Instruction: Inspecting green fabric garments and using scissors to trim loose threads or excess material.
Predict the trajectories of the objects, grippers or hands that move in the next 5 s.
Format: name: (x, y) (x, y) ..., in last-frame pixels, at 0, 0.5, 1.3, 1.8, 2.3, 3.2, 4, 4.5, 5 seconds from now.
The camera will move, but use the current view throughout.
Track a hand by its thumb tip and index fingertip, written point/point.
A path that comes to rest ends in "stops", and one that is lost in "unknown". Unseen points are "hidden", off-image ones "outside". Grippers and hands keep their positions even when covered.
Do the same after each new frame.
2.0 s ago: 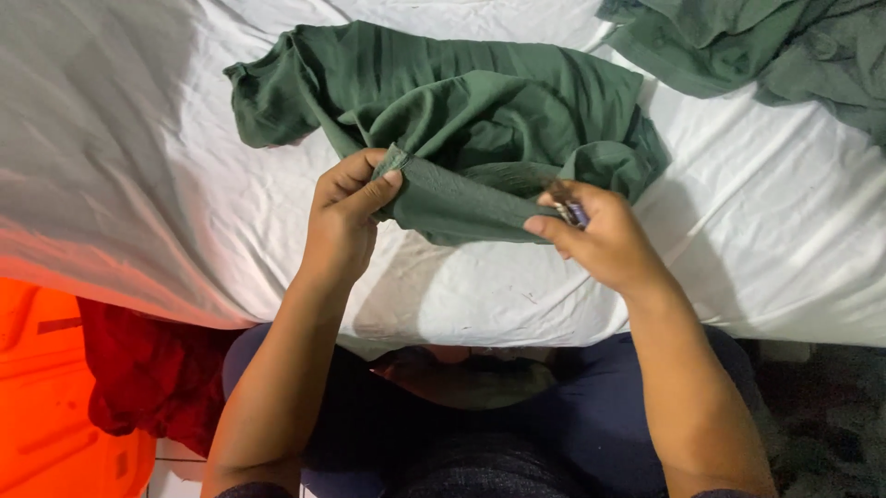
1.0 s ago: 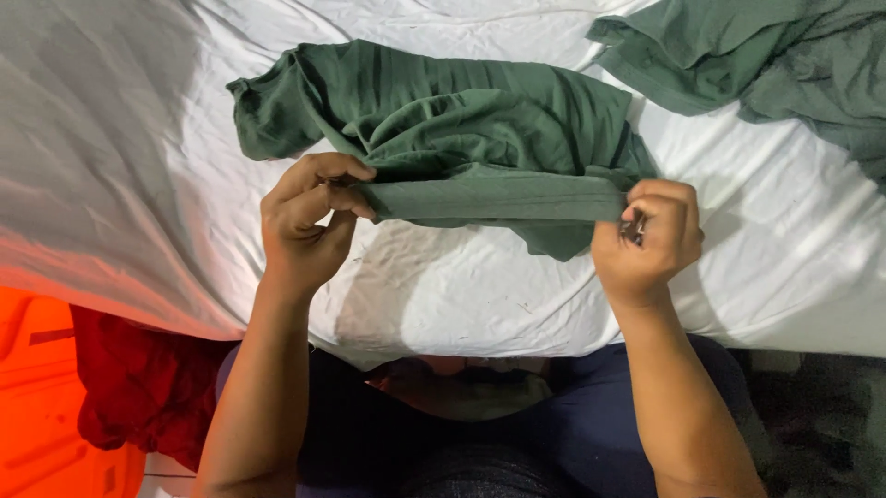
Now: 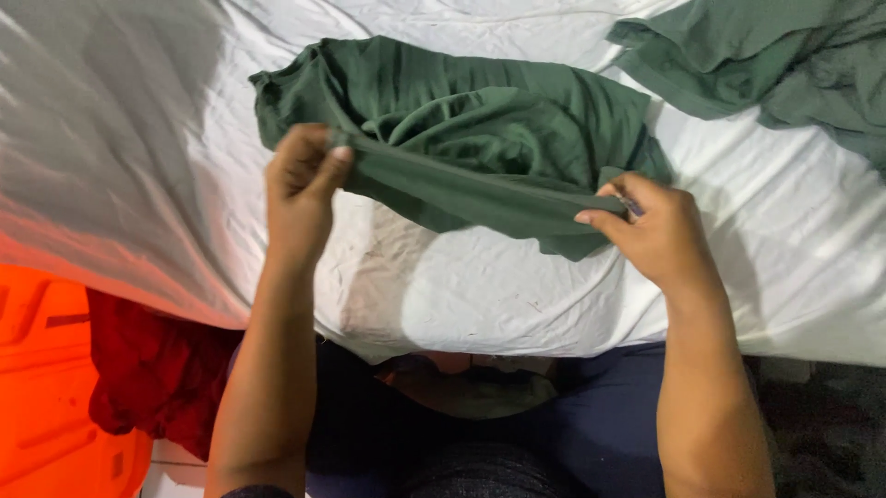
thread snips with purple handle: (627, 205) (686, 226) (575, 230) (627, 210) (650, 209) (568, 246) (590, 223) (609, 196) (622, 240)
left hand: (346, 147)/(344, 140) (289, 134)/(287, 127) (499, 234)/(484, 180) (409, 188)/(422, 191) (346, 165)/(355, 175) (512, 248)/(505, 250) (436, 206)/(433, 209) (482, 237)/(455, 193) (438, 223)/(457, 224)
right hand: (588, 211)/(603, 197) (725, 190)/(687, 218) (544, 236)/(556, 222) (592, 231)/(606, 221) (616, 235)/(616, 208) (513, 280)/(528, 199) (551, 204)/(570, 177) (572, 193)/(584, 213) (594, 247)/(591, 237)

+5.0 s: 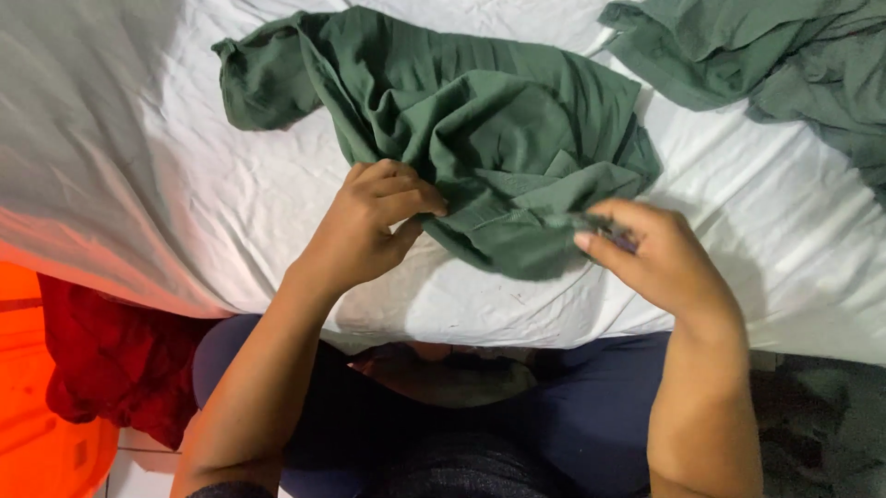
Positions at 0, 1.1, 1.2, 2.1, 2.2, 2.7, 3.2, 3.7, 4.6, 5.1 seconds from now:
thread snips with purple handle: (609, 234) (529, 237) (543, 237) (514, 278) (509, 284) (502, 275) (498, 267) (549, 241) (529, 230) (533, 225)
left hand: (420, 212)/(440, 214) (478, 231)/(478, 231) (470, 224)/(468, 224) (460, 222)/(461, 227) (462, 224)/(464, 231) (472, 227)/(474, 235) (476, 233)/(477, 248) (493, 278)/(494, 276) (490, 257)/(494, 231) (486, 234)/(484, 234)
right hand: (581, 240)/(578, 230) (510, 229)/(514, 227) (512, 227)/(520, 229) (520, 265)/(486, 268) (516, 268)/(483, 276) (513, 259)/(476, 273) (509, 251)/(478, 269) (561, 219)/(525, 226) (516, 239)/(514, 251) (521, 238)/(520, 247)

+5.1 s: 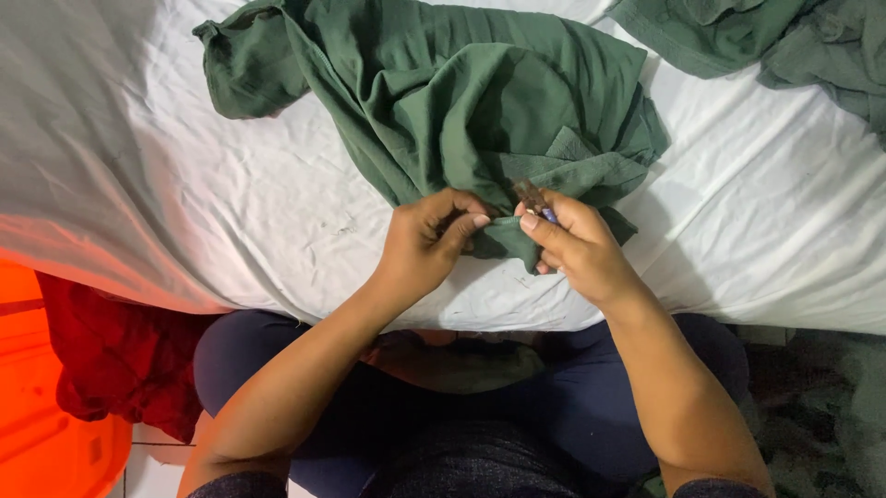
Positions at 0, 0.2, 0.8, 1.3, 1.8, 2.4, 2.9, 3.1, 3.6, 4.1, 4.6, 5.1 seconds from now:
thread snips with purple handle: (536, 205) (547, 195) (544, 195) (540, 196) (546, 196) (496, 243) (495, 234) (498, 232) (588, 182) (554, 224) (578, 209) (588, 180)
left hand: (487, 216)/(485, 216) (469, 202)/(470, 205) (462, 211)/(481, 205) (484, 208)/(487, 207) (469, 204)/(470, 213) (467, 200)/(471, 208) (478, 206)/(481, 216) (480, 205)/(485, 215) (498, 296)/(493, 292) (455, 223)/(461, 207) (439, 184)/(456, 184) (434, 176)/(440, 181)
right hand: (523, 219)/(523, 228) (532, 205)/(525, 210) (526, 203)/(529, 219) (522, 204)/(525, 219) (527, 201)/(523, 213) (508, 232)/(485, 258) (503, 219)/(483, 244) (506, 219)/(487, 247) (571, 188)/(558, 191) (552, 221)/(544, 214) (547, 209)/(558, 207) (560, 196)/(559, 196)

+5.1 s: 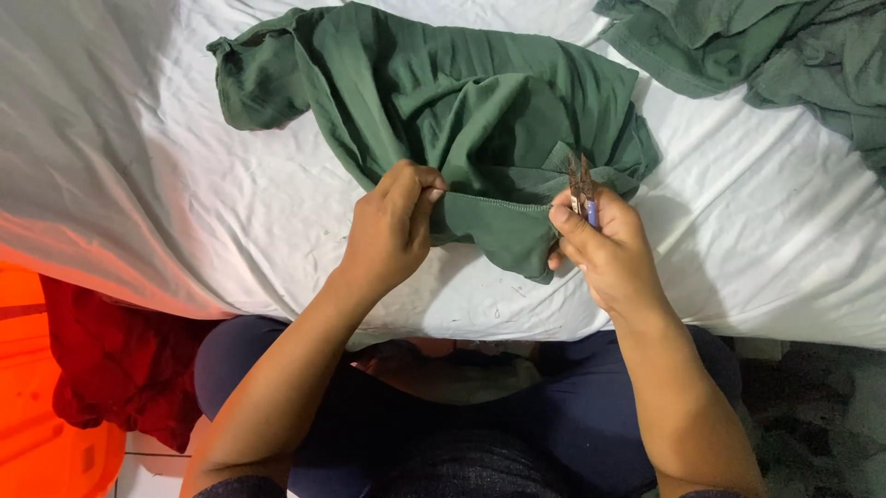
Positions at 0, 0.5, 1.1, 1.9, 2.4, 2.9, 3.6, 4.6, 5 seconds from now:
thread snips with purple handle: (583, 192) (619, 195) (523, 194) (506, 240) (539, 226) (575, 187) (586, 229) (569, 230) (495, 236)
left hand: (435, 186)/(440, 191) (404, 166)/(405, 170) (429, 175)/(413, 164) (460, 207)/(415, 159) (428, 161)/(442, 140) (434, 181)/(437, 170) (396, 159)/(404, 162) (430, 176)/(415, 164) (468, 210)/(451, 200)
right hand: (555, 207)/(555, 208) (584, 198)/(587, 192) (481, 199)/(505, 161) (455, 258)/(486, 213) (518, 225)/(512, 222) (554, 198)/(548, 196) (554, 211)/(561, 212) (545, 234)/(558, 209) (491, 223)/(490, 216)

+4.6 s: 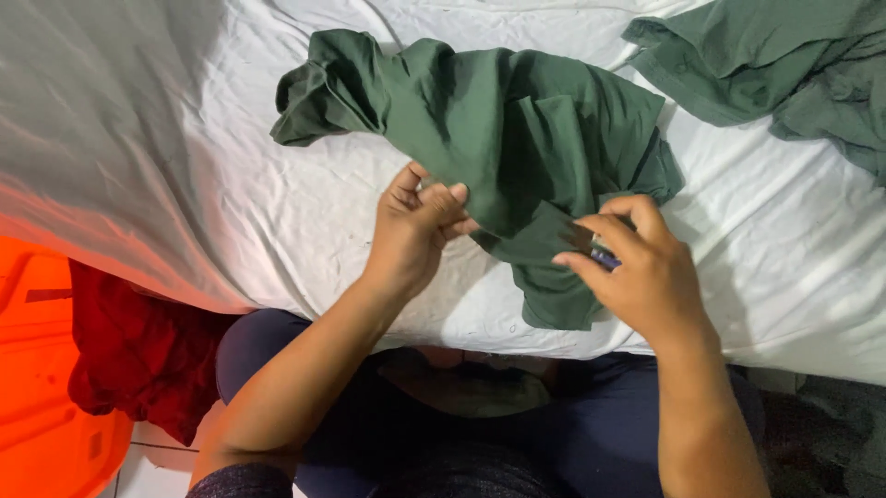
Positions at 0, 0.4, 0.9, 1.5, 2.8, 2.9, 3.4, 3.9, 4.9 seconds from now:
green shirt: (501, 149) (502, 146) (500, 149) (502, 156) (522, 163) (521, 163) (520, 169) stops
thread snips with purple handle: (592, 249) (518, 250) (539, 273) (597, 229) (562, 210) (562, 210) (595, 187) (603, 191) (628, 194)
left hand: (458, 189)/(444, 176) (492, 224)/(476, 212) (413, 161)/(411, 175) (423, 194)/(396, 216) (420, 179)/(415, 169) (451, 193)/(430, 158) (419, 167)/(409, 200) (432, 200)/(410, 166) (441, 237)/(434, 210)
right hand: (567, 251)/(583, 227) (515, 237)/(515, 231) (547, 248)/(544, 257) (593, 229)/(594, 206) (554, 197)/(537, 197) (552, 200)/(536, 198) (571, 195)/(557, 193) (570, 192)/(558, 186) (591, 191)/(594, 187)

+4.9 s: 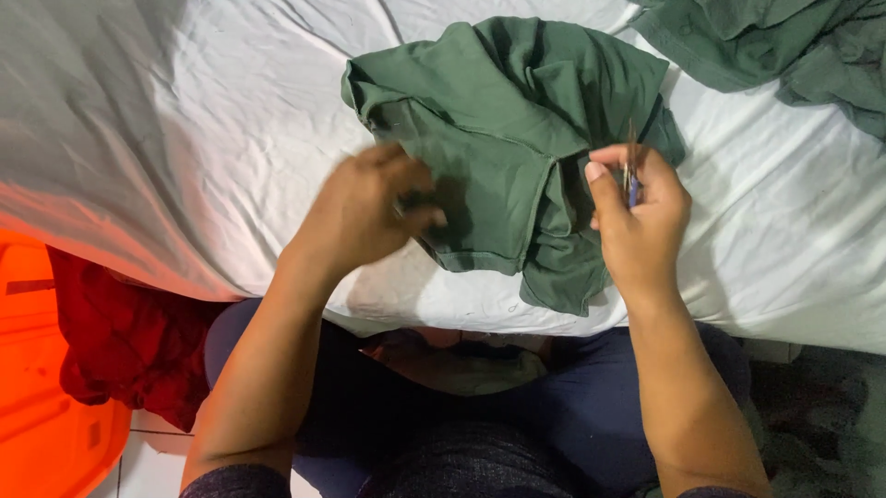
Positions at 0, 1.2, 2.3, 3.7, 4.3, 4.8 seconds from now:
green shirt: (512, 145) (514, 136) (519, 139) (519, 137) (528, 119) (522, 113)
thread snips with purple handle: (631, 169) (609, 191) (613, 174) (591, 241) (556, 216) (646, 181)
left hand: (436, 219)/(428, 190) (416, 210)/(431, 171) (395, 130)/(400, 178) (417, 168)/(423, 134) (391, 117)/(381, 118) (404, 151)/(402, 96)
right hand: (592, 166)/(596, 162) (585, 183)/(579, 186) (579, 177)/(576, 184) (548, 224)/(554, 217) (536, 222)/(544, 210) (617, 170)/(631, 167)

